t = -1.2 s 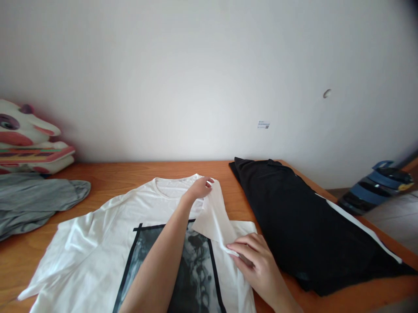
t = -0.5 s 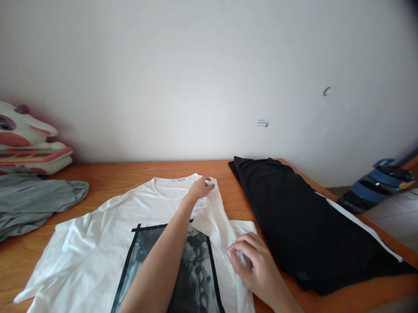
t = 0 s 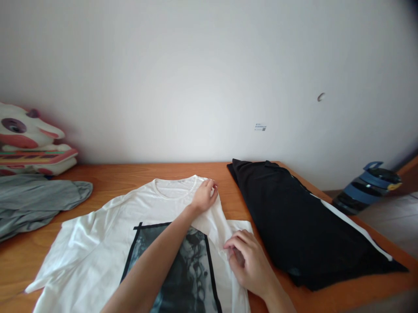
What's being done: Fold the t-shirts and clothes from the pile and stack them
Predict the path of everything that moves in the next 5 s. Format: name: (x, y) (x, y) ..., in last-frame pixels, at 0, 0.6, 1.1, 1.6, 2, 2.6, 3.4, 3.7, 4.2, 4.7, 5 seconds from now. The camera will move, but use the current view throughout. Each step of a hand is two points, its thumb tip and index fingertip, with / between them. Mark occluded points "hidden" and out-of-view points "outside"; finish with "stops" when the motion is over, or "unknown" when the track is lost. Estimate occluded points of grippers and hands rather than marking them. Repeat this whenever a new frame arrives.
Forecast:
white t-shirt with dark graphic print: (163, 242) (165, 243) (169, 244) (170, 244) (170, 245) (174, 241) (170, 241) (169, 244) (172, 240) (164, 243) (163, 246)
left hand: (215, 190)/(218, 188) (192, 230)/(206, 229) (189, 227)/(197, 228) (192, 233)/(203, 223) (193, 226)/(198, 223) (194, 230)/(201, 218) (179, 241)/(185, 229) (85, 236)/(79, 225) (66, 239)/(70, 232) (100, 268)/(99, 241) (90, 278)/(102, 265)
right hand: (234, 253)/(226, 254) (232, 250)/(227, 254) (231, 252)/(226, 254) (231, 244)/(228, 245) (226, 239)/(232, 256) (203, 197)/(210, 192) (197, 191)/(200, 189) (193, 195)/(193, 194) (174, 203)/(173, 202) (147, 238)/(136, 221) (149, 240)/(136, 244)

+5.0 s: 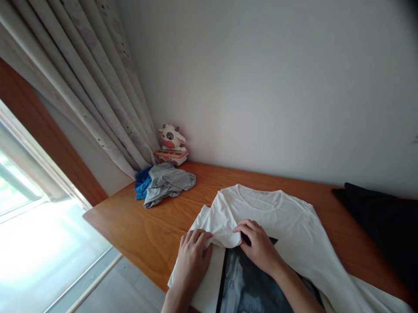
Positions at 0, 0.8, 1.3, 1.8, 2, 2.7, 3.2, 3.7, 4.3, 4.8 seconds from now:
left hand: (207, 243)/(213, 238) (215, 252)/(221, 245) (210, 254)/(223, 249) (208, 241)/(215, 236) (204, 241)/(213, 234) (212, 243)/(215, 238) (236, 207)/(233, 198) (231, 207)/(237, 205) (235, 207)/(237, 202) (236, 239)/(238, 225)
right hand: (243, 238)/(233, 235) (217, 189)/(221, 195) (222, 196)/(223, 188) (227, 221)/(240, 224) (229, 227)/(238, 226) (241, 237)/(238, 236) (245, 238)/(236, 235) (255, 232)/(250, 227) (252, 233)/(249, 231) (290, 241)/(285, 232)

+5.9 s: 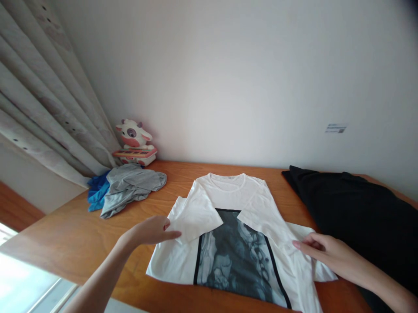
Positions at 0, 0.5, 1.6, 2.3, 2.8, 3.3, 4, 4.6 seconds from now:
white t-shirt with dark graphic print: (232, 228) (233, 227) (230, 228) (234, 219) (236, 226) (236, 225) (232, 227) (230, 193)
left hand: (179, 233)/(165, 237) (172, 219)/(176, 223) (154, 292)/(176, 242) (167, 203)/(167, 213) (176, 245)/(178, 227) (179, 192)/(172, 201) (199, 191)/(196, 189) (205, 169)/(202, 164)
right hand: (293, 243)/(308, 256) (304, 239)/(310, 249) (327, 306)/(301, 250) (306, 236)/(302, 245) (306, 247)/(300, 251) (289, 212)/(290, 216) (267, 193)/(271, 191) (258, 177)/(259, 167)

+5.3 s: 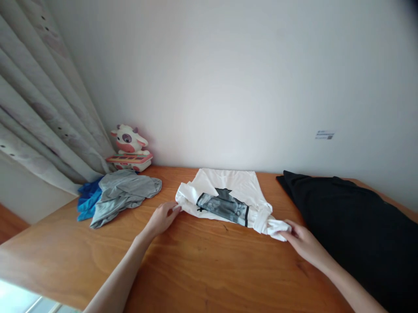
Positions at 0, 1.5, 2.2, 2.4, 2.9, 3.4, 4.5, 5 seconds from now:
white t-shirt with dark graphic print: (226, 200) (228, 204) (226, 204) (228, 204) (227, 205) (228, 212) stops
left hand: (181, 206)/(181, 209) (182, 205)/(177, 192) (186, 210)/(188, 213) (185, 209)/(187, 197) (172, 202)/(174, 201) (185, 210)/(184, 207) (193, 215)/(191, 203) (190, 206)/(186, 201)
right hand: (277, 228)/(278, 230) (291, 211)/(288, 228) (269, 227)/(267, 226) (267, 218)/(263, 209) (257, 217)/(257, 218) (262, 225)/(262, 216) (276, 216)/(277, 219) (265, 213)/(264, 212)

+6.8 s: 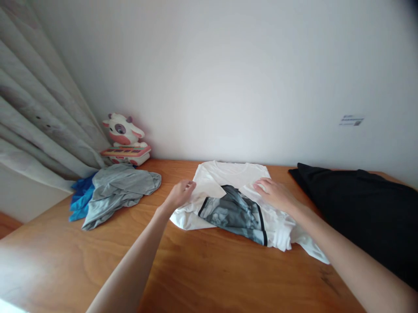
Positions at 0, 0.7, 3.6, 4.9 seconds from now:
white t-shirt with dark graphic print: (234, 203) (236, 205) (237, 216) (238, 220)
left hand: (192, 184)/(195, 185) (184, 198)/(189, 197) (229, 232)/(232, 236) (199, 241)/(199, 224)
right hand: (256, 186)/(254, 185) (307, 229)/(303, 229) (239, 246)/(238, 229) (307, 280)/(301, 283)

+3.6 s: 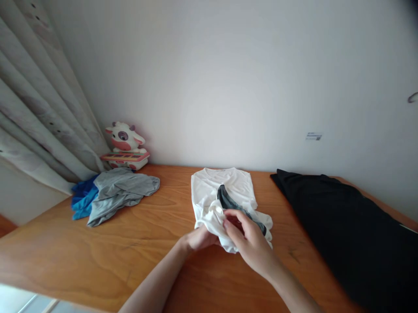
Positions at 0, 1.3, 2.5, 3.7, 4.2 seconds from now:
white t-shirt with dark graphic print: (227, 206) (227, 209) (229, 221) (228, 224) (226, 221)
left hand: (220, 220)/(223, 227) (198, 222)/(197, 213) (199, 194)/(199, 187) (207, 194)/(205, 189) (193, 203)/(194, 203)
right hand: (227, 222)/(226, 213) (275, 249)/(272, 252) (246, 201)/(247, 196) (239, 195)/(240, 189) (213, 200)/(213, 197)

